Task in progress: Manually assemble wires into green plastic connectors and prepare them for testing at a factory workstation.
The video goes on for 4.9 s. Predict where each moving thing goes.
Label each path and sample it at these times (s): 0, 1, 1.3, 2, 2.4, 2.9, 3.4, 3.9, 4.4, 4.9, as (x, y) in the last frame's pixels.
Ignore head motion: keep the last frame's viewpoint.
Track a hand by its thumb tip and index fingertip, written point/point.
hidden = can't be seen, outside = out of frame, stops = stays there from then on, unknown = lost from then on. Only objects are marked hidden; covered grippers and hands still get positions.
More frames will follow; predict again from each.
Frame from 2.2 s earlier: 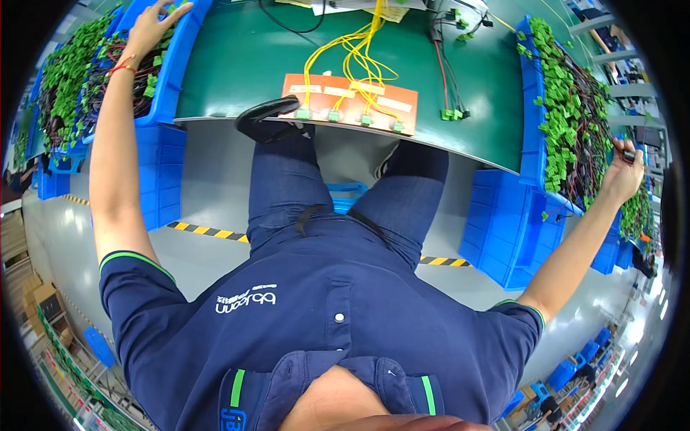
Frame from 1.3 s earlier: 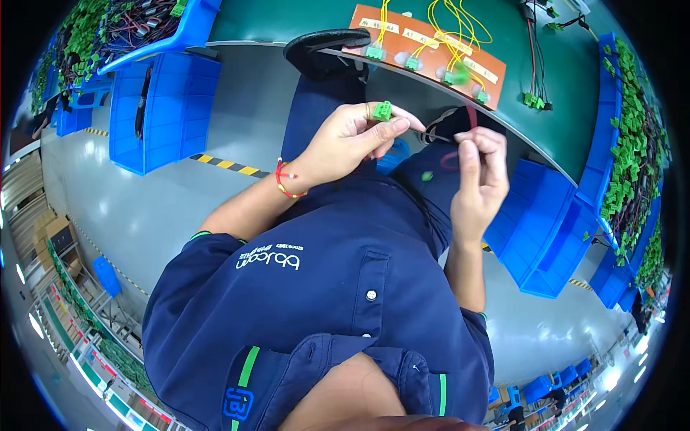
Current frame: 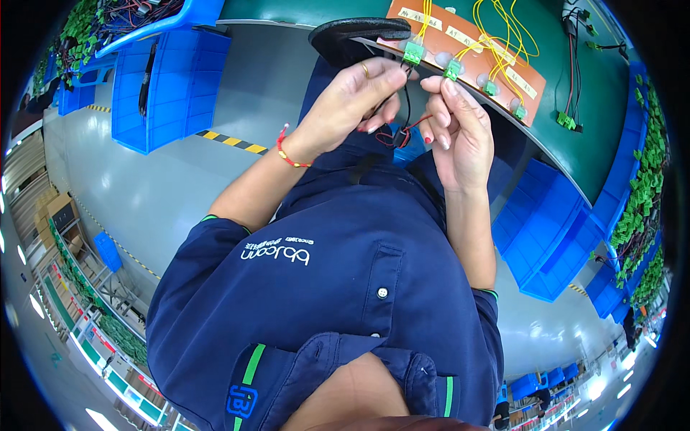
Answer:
red and black wire harness with green connectors: (405, 129) (420, 120) (428, 130) (454, 125) (459, 141) (448, 154) (454, 154) (456, 150) (424, 153) (424, 125)
left hand: (405, 82)/(412, 84) (415, 152)/(414, 126) (420, 152)/(434, 112) (471, 129)/(476, 134) (456, 121)/(489, 123) (464, 115)/(471, 128) (481, 113)/(482, 120) (486, 102)/(488, 111) (402, 113)/(399, 98) (412, 113)/(413, 151)
right hand: (454, 86)/(424, 84) (464, 139)/(466, 118) (449, 133)/(450, 110) (505, 138)/(480, 131) (521, 135)/(505, 142) (514, 132)/(518, 149) (515, 133)/(519, 150) (514, 131)/(520, 149) (516, 127)/(519, 135) (435, 171)/(414, 152)

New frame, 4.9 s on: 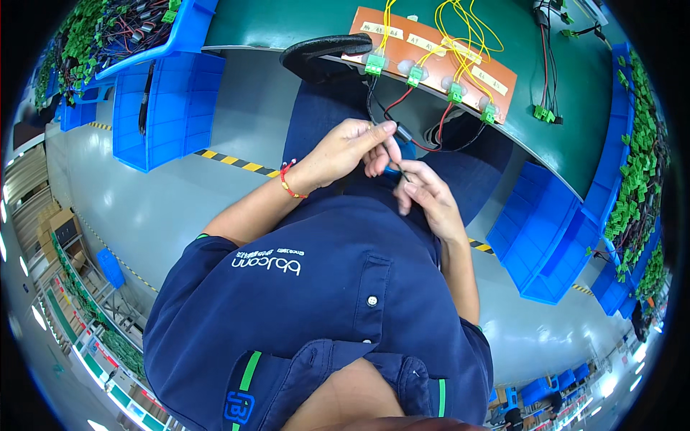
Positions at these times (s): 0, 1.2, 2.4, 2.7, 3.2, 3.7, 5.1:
red and black wire harness with green connectors: (403, 134) (386, 162) (359, 129) (386, 128) (393, 133) (376, 133) (342, 81)
red and black wire harness with green connectors: hidden hidden hidden (657, 294) (419, 135) (387, 155) (377, 125)
left hand: (389, 122)/(394, 160) (387, 98)/(405, 113) (386, 124)/(406, 150) (419, 137)/(443, 151) (424, 154)/(435, 125) (396, 144)/(419, 154) (362, 79)/(388, 90)
right hand: (417, 178)/(397, 161) (452, 124)/(422, 130) unknown

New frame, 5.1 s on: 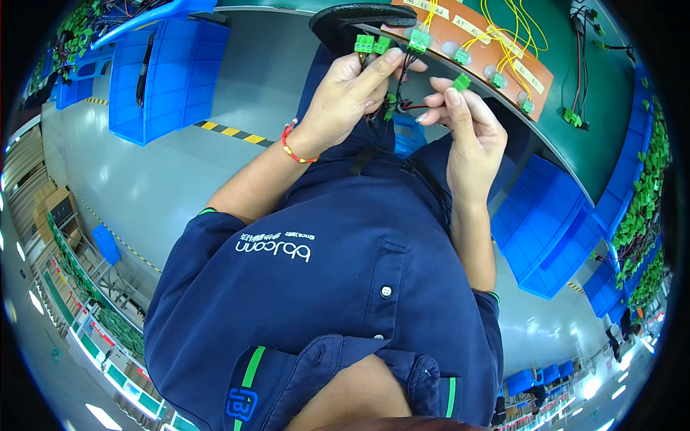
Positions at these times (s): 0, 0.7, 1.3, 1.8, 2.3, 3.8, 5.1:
red and black wire harness with green connectors: (370, 54) (395, 94) (396, 95) (389, 91) (394, 100) (360, 103) (377, 118)
red and black wire harness with green connectors: (405, 105) (421, 111) (415, 111) (416, 102) (415, 106) (406, 124) (436, 133)
left hand: (394, 55)/(418, 69) (416, 118)/(421, 106) (413, 121)/(413, 105) (412, 118)/(407, 102) (416, 123)/(405, 105) (377, 117)/(400, 107) (424, 113)/(437, 110)
right hand: (450, 96)/(437, 81) (437, 137)/(435, 108) (453, 152)/(445, 131) (460, 89)/(447, 85) (463, 85)/(449, 85) (498, 115)/(471, 104) (501, 102)/(464, 107)

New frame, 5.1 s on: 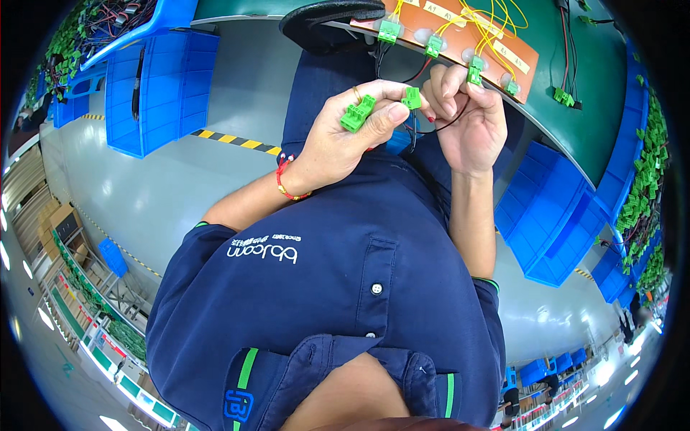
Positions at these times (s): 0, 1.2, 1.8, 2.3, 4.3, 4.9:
red and black wire harness with green connectors: (357, 114) (363, 112) (388, 115) (362, 112) (357, 121) (352, 117)
red and black wire harness with green connectors: (418, 124) (421, 107) (435, 117) (407, 102) (416, 167) (387, 135)
left hand: (403, 104)/(418, 100) (407, 106)/(420, 97) (430, 109)/(444, 98) (383, 102)/(386, 99) (398, 130)/(414, 139) (397, 118)/(417, 130)
right hand: (484, 86)/(445, 95) (484, 77)/(438, 89) (496, 121)/(477, 107) (503, 107)/(480, 99) (468, 214)/(473, 176) unknown

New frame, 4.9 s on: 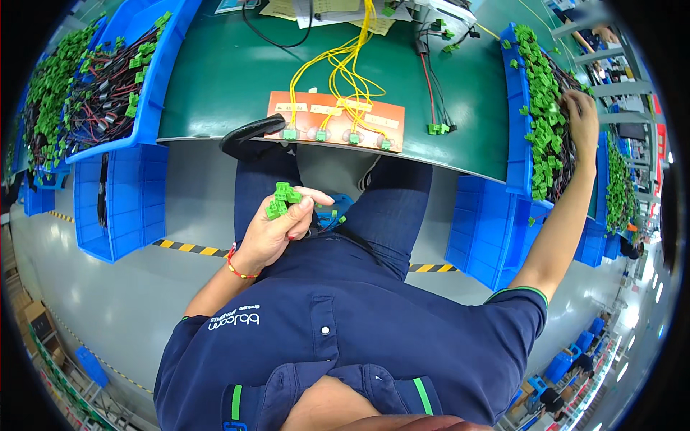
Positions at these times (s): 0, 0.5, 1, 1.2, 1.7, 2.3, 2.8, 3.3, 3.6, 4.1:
red and black wire harness with green connectors: (277, 207) (294, 192) (291, 195) (285, 185) (290, 172) (290, 173) (291, 168) (291, 208) (281, 213) (261, 172)
red and black wire harness with green connectors: (305, 213) (305, 177) (301, 176) (292, 168) (290, 155) (289, 157) (290, 152) (300, 189) (298, 200) (263, 161)
red and black wire harness with green connectors: (569, 108) (541, 215) (319, 206) (317, 206) (329, 201) (322, 197) (319, 191) (319, 177) (319, 197) (299, 187)
left hand: (308, 199)/(327, 204) (323, 182)/(345, 181) (321, 183)/(331, 168) (313, 170)/(321, 168) (320, 158)/(324, 156) (324, 158)/(325, 158) (324, 153)/(327, 153) (321, 192)/(327, 169) (317, 220)/(330, 201) (291, 159)/(292, 165)
right hand: (573, 98)/(571, 90) (563, 183)/(539, 156) (318, 203)/(312, 209) (319, 217)/(315, 200) (331, 212)/(327, 197) (335, 216)/(325, 211) (337, 203)/(326, 202) (337, 186)/(319, 184) (337, 202)/(322, 219) (317, 174)/(299, 183)

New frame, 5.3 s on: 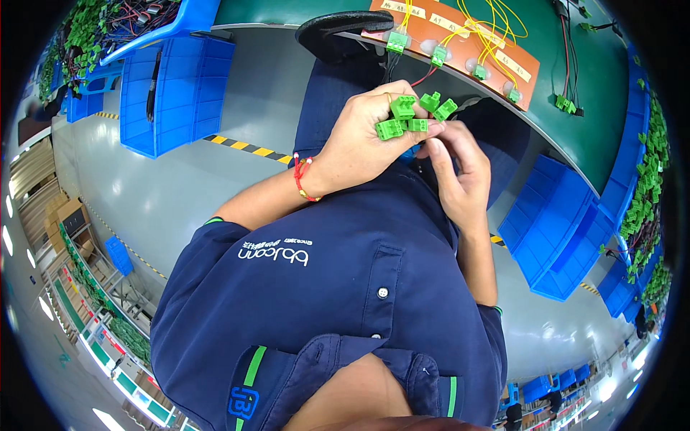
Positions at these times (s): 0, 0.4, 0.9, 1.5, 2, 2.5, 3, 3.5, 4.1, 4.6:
red and black wire harness with green connectors: (391, 127) (405, 128) (394, 116) (406, 115) (345, 110) (362, 115) (388, 151) (380, 164) (378, 132) (346, 91)
red and black wire harness with green connectors: (406, 112) (418, 114) (406, 97) (421, 105) (352, 97) (371, 103) (400, 141) (396, 158) (392, 124) (360, 109)
red and black wire harness with green connectors: (426, 108) (439, 114) (447, 112) (442, 142) (416, 117) (413, 117) (417, 132) (417, 144) (426, 127) (442, 115)
left hand: (432, 134)/(435, 122) (435, 133)/(435, 121) (441, 114)/(443, 112) (444, 126)/(451, 141) (382, 100)/(392, 96) (394, 110)/(402, 94) (417, 157)/(417, 157) (416, 184)/(420, 191) (420, 148)/(430, 157) (369, 82)/(388, 76)
right hand: (427, 145)/(426, 127) (437, 125)/(438, 104) (479, 110)/(463, 101) (477, 106)/(452, 103) (464, 95)/(458, 99) (484, 94)/(468, 90) (509, 119)/(488, 108) (514, 125)/(501, 120) (477, 171)/(464, 152) (500, 163)/(489, 143)

